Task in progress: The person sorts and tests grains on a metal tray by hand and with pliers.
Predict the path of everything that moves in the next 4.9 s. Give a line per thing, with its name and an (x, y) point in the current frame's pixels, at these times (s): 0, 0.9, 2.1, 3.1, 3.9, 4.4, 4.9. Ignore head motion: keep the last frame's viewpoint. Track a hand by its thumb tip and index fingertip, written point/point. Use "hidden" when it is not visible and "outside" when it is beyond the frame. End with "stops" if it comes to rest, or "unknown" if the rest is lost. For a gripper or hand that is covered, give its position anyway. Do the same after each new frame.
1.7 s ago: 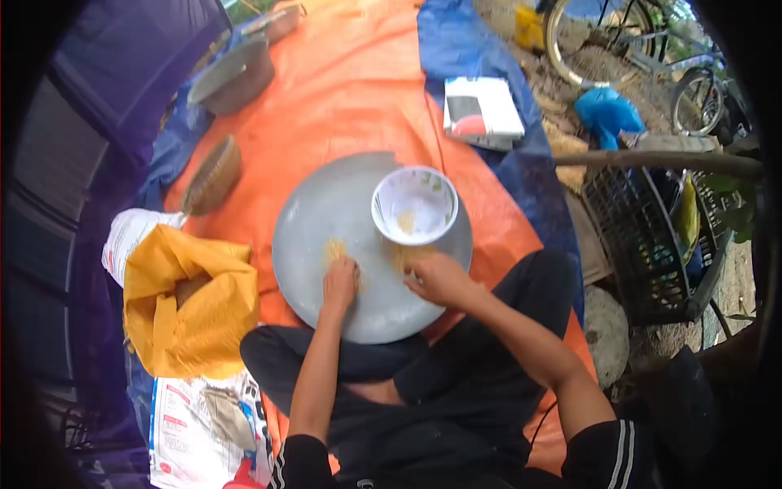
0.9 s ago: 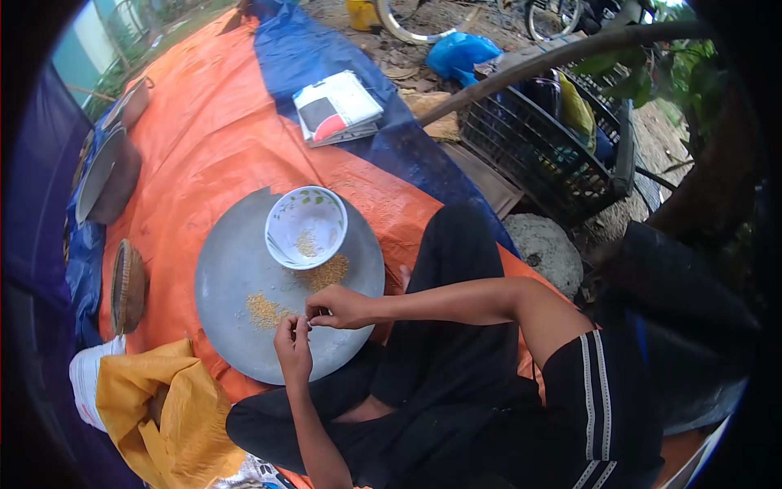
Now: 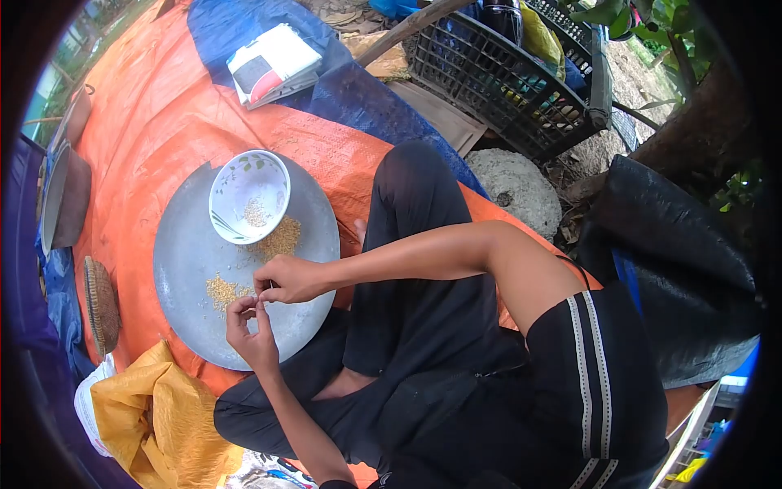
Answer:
left hand: (259, 303)/(252, 300) (263, 306)/(253, 301) (253, 306)/(246, 301) (254, 307)/(235, 305) (256, 306)/(236, 303) (256, 304)/(232, 296) (248, 301)/(228, 299)
right hand: (262, 298)/(264, 292) (260, 303)/(268, 302) (254, 303)/(263, 304) (250, 301)/(256, 302) (252, 298)/(260, 299) (252, 296)/(260, 297) (246, 293)/(253, 297)

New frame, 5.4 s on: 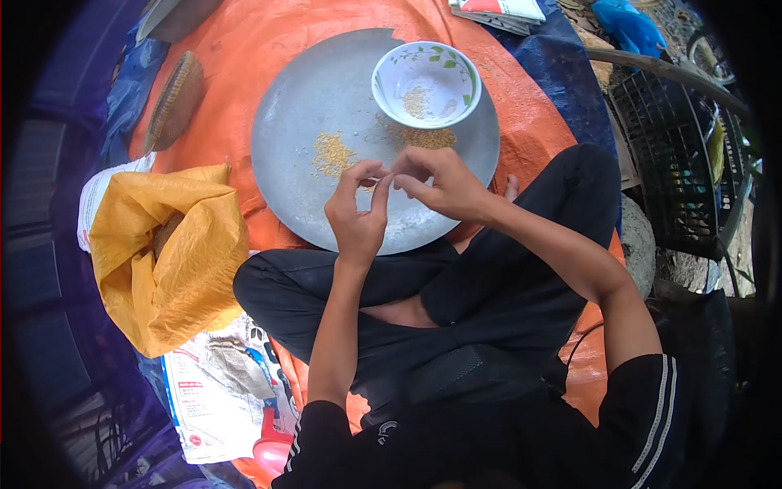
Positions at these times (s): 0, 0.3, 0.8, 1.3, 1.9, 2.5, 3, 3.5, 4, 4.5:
left hand: (386, 176)/(375, 162) (391, 181)/(385, 167) (380, 173)/(370, 160) (370, 169)/(360, 159) (374, 168)/(367, 160) (376, 165)/(365, 157) (372, 162)/(359, 157) (357, 158)/(343, 155) (361, 161)/(349, 151) (363, 161)/(354, 150)
right hand: (397, 177)/(399, 177) (401, 184)/(403, 180) (415, 160)/(418, 164) (437, 82)/(441, 87) (437, 96)/(442, 101) (386, 161)/(394, 163) (385, 159)/(392, 161) (390, 139)/(395, 143) (441, 83)/(449, 91) (449, 88)/(464, 102)

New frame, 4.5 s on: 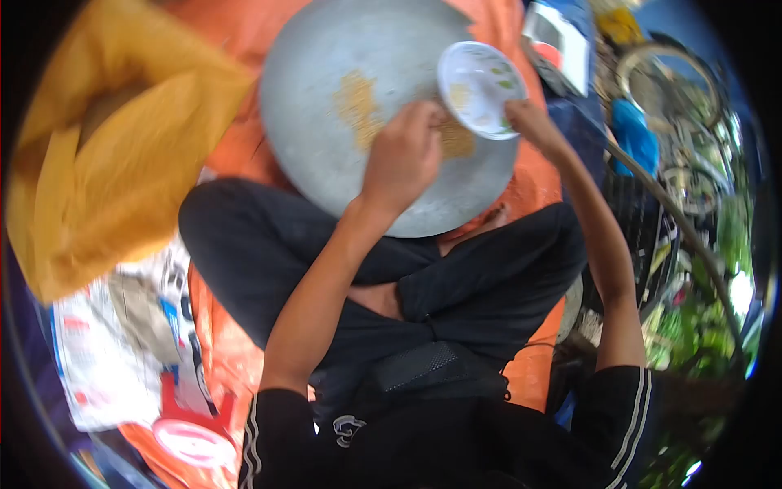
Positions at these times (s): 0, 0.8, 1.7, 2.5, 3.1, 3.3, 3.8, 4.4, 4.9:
pliers with red and black handles: hidden hidden hidden (661, 248) (477, 193) (490, 205) (515, 146) (491, 138) (485, 140)
left hand: (433, 133)/(436, 117) (435, 165)/(439, 156) (430, 165)/(435, 155) (499, 216)/(496, 216) (482, 203)/(492, 190) (494, 216)/(501, 205) (371, 117)/(368, 116) (385, 128)/(387, 125) (384, 129)/(384, 128)
right hand: (505, 107)/(505, 124) (657, 284)/(654, 283) (643, 281)/(641, 284) (695, 288)/(686, 278) (487, 250)/(494, 236) (465, 256)/(457, 257) (504, 166)/(486, 176) (483, 163)/(476, 172) (479, 165)/(472, 173)

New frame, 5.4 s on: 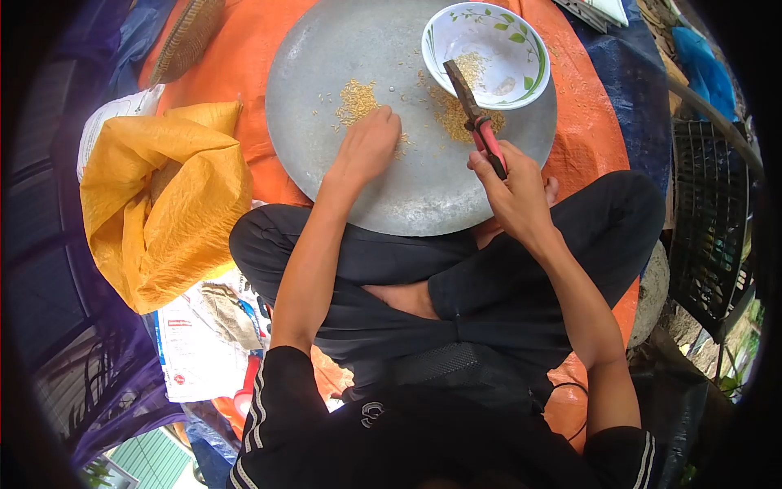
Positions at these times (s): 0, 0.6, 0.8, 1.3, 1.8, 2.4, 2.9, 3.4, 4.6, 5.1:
pliers with red and black handles: (478, 120) (455, 149) (460, 141) (445, 143) (474, 129) (453, 140) (451, 143) stops
left hand: (395, 132)/(390, 129) (410, 124)/(406, 129) (399, 124)/(405, 127) (418, 113)/(434, 124) (408, 114)/(419, 118) (410, 112)/(416, 120) stops
right hand: (472, 156)/(482, 165) (453, 181)/(458, 168) (454, 183)/(466, 168) (443, 209)/(469, 162) (463, 173)/(459, 176) (449, 182)/(446, 176) (447, 185)/(448, 180) (446, 184)/(449, 184) (444, 191)/(446, 185) (443, 192)/(444, 186)

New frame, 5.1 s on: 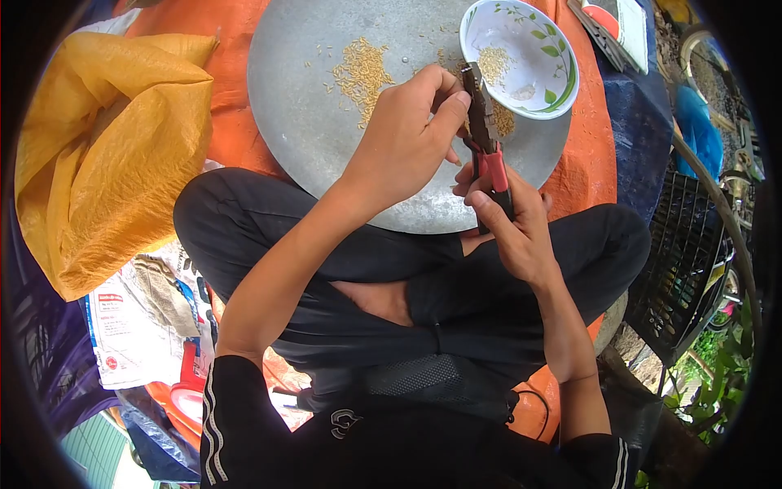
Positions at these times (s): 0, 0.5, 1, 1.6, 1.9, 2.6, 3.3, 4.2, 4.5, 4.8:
pliers with red and black handles: (485, 144) (483, 144) (490, 146) (498, 148) (502, 140) (546, 130) (634, 141) (621, 133) (610, 132) (558, 127)
left hand: (468, 95)/(463, 110) (466, 96)/(461, 111) (470, 100)/(464, 111) (473, 106)/(469, 98) (467, 96)/(471, 108) (478, 101)/(482, 112) (523, 46)/(502, 36) outside (309, 59)/(308, 55) (347, 107)/(348, 101)
right hand: (471, 195)/(467, 186) (470, 191)/(468, 181) (483, 184)/(477, 193) (498, 184)/(478, 198) (498, 184)/(480, 180) (540, 167)/(513, 173) (623, 158)/(604, 155) (605, 142)/(583, 141) (592, 147)/(575, 154) (539, 159)/(528, 160)

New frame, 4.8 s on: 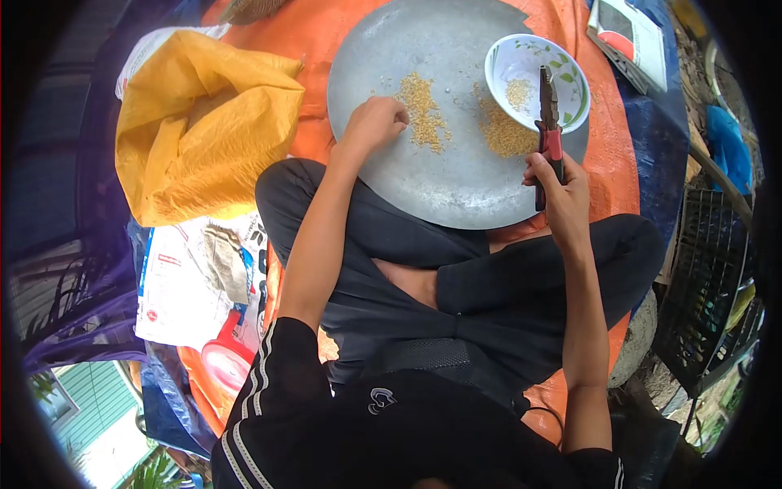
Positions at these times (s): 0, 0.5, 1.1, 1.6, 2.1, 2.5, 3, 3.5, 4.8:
pliers with red and black handles: (549, 128) (516, 135) (503, 141) (486, 150) (480, 153) (479, 154) (479, 155) (488, 154) (492, 149)
left hand: (400, 125)/(402, 120) (407, 141)/(409, 136) (455, 120)/(457, 117) (453, 116)/(450, 102) (452, 120)/(435, 97) (451, 122)/(432, 99) (451, 123)/(432, 104) (456, 122)/(453, 117) (457, 122)/(460, 125)
right hand: (534, 154)/(530, 159) (507, 165)/(507, 169) (499, 177)/(495, 182) (482, 190)/(483, 187) (483, 189)/(472, 193) (481, 191)/(471, 192) (479, 191)/(475, 187) (488, 185)/(489, 189) (492, 179)/(484, 188)

